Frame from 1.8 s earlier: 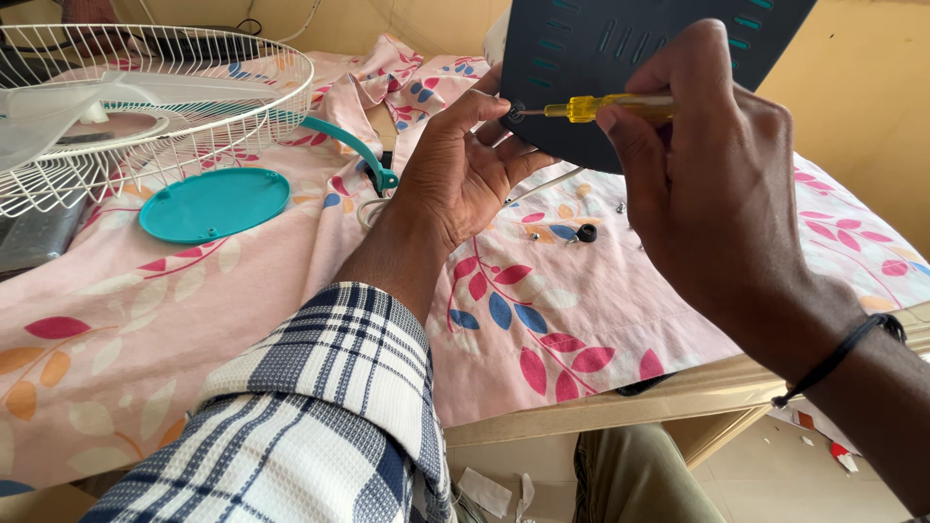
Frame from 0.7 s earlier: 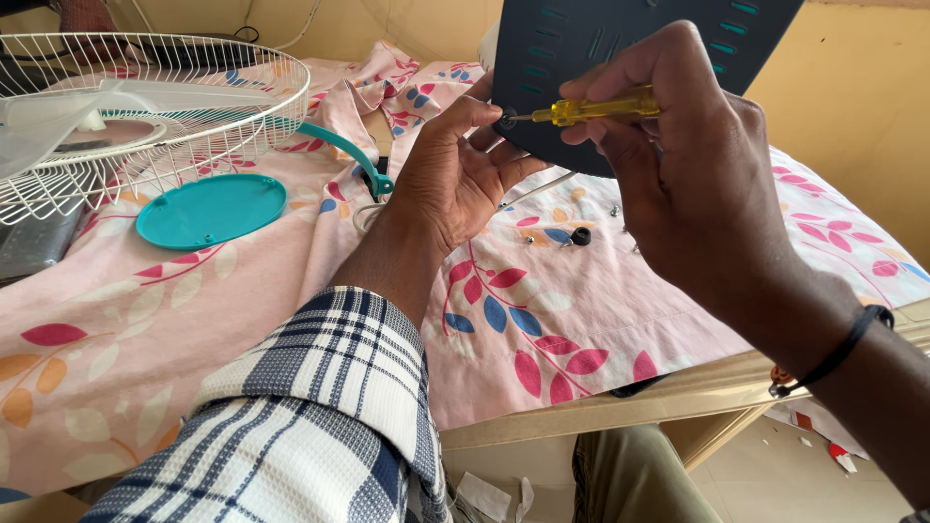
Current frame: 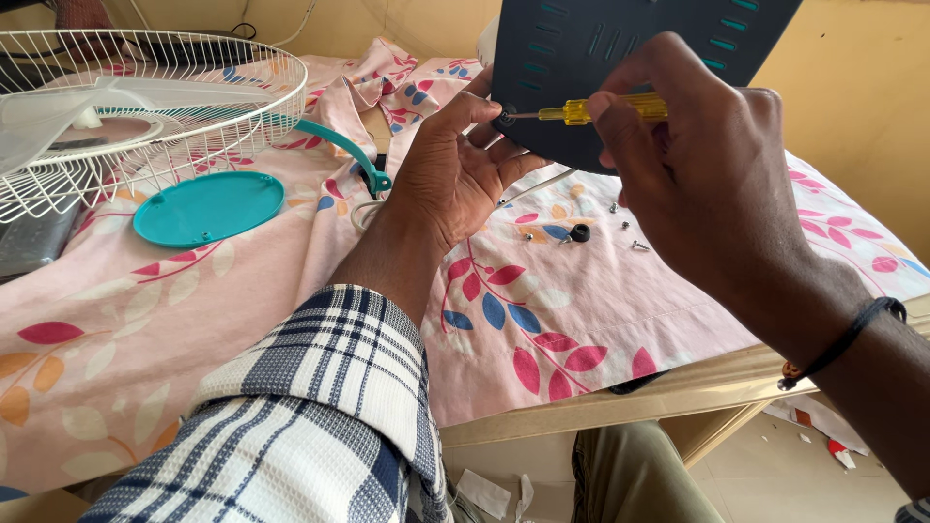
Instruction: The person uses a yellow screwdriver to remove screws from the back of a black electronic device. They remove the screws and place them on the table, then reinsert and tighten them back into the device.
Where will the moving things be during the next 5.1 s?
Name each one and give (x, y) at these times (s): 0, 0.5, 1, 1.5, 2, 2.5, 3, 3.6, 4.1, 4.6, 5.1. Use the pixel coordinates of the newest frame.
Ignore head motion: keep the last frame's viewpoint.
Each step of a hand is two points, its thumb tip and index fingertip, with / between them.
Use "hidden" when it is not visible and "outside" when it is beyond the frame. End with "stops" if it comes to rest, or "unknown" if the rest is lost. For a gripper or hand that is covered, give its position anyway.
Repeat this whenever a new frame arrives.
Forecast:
yellow screwdriver: (584, 112) (589, 99) (612, 110) (604, 117) (595, 119) (585, 108) (570, 113) (582, 110) (574, 111) (584, 123) (590, 116)
left hand: (490, 109)/(511, 67) (493, 108)/(513, 67) (492, 107)/(509, 60) (490, 94)/(492, 50) stops
right hand: (597, 100)/(613, 100) (614, 107)/(618, 91) (634, 117)/(651, 102) (633, 122)/(627, 104) (616, 121)/(616, 118) (601, 105)/(608, 94) (597, 137)/(571, 138) (601, 98)/(623, 113) (608, 123)/(583, 122) (598, 145)/(598, 120) (613, 121)/(622, 114)

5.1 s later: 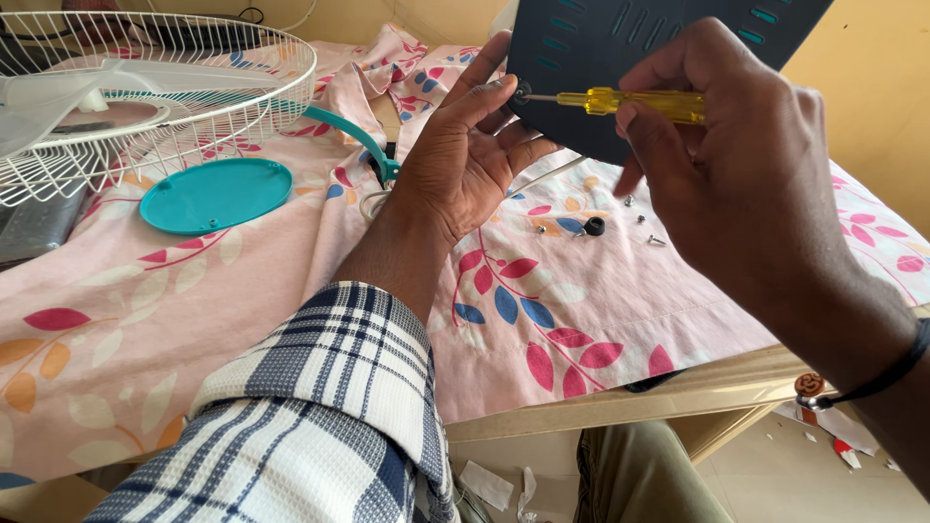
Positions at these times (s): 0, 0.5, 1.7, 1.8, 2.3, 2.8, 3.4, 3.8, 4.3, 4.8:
yellow screwdriver: (612, 102) (619, 104) (610, 102) (608, 99) (612, 99) (626, 119) (610, 123) (599, 107) (572, 113) (596, 100)
right hand: (637, 107)/(646, 100) (640, 111)/(652, 95) (627, 93)/(627, 101) (625, 96)/(636, 99) (623, 108)/(652, 83) (638, 135)/(647, 129) (624, 128)/(620, 127) (602, 111)/(632, 106) (595, 139)/(571, 131) (598, 107)/(628, 68)

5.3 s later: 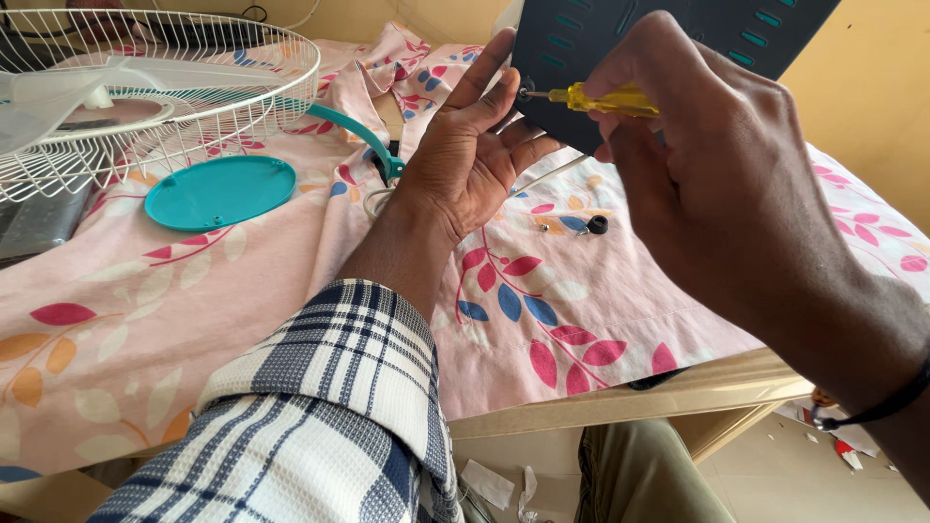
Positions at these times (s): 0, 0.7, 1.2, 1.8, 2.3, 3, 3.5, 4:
yellow screwdriver: (593, 99) (595, 94) (599, 104) (600, 111) (605, 108) (602, 104) (598, 114) (619, 106)
right hand: (612, 113)/(613, 79) (631, 103)/(611, 87) (619, 104)/(633, 99) (621, 129)/(615, 99) (607, 121)/(611, 96) (622, 114)/(614, 93) (609, 136)/(621, 116) (631, 122)/(616, 92)

